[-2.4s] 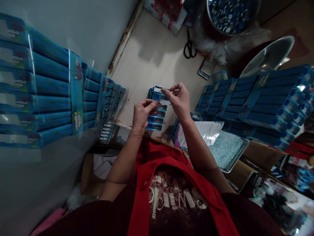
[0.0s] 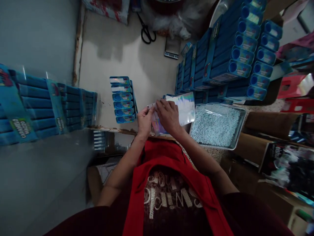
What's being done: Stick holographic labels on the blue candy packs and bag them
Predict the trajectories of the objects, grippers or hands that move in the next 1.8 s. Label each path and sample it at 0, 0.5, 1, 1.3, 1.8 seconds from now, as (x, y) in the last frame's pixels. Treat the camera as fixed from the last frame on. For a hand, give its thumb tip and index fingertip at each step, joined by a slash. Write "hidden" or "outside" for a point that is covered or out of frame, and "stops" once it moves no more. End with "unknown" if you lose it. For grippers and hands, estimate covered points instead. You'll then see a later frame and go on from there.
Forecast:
holographic label sheet: (174, 113) (171, 113) (168, 109) (167, 107) (156, 99)
holographic label strip: hidden hidden hidden (153, 114) (132, 111)
left hand: (156, 106)/(155, 108) (151, 103)/(152, 106) (149, 100)/(149, 107) (148, 94)/(147, 97) (121, 105)/(133, 108)
right hand: (157, 109)/(155, 101) (157, 111)/(157, 104) (153, 110)/(153, 107) (157, 116)/(159, 119) (135, 106)/(145, 112)

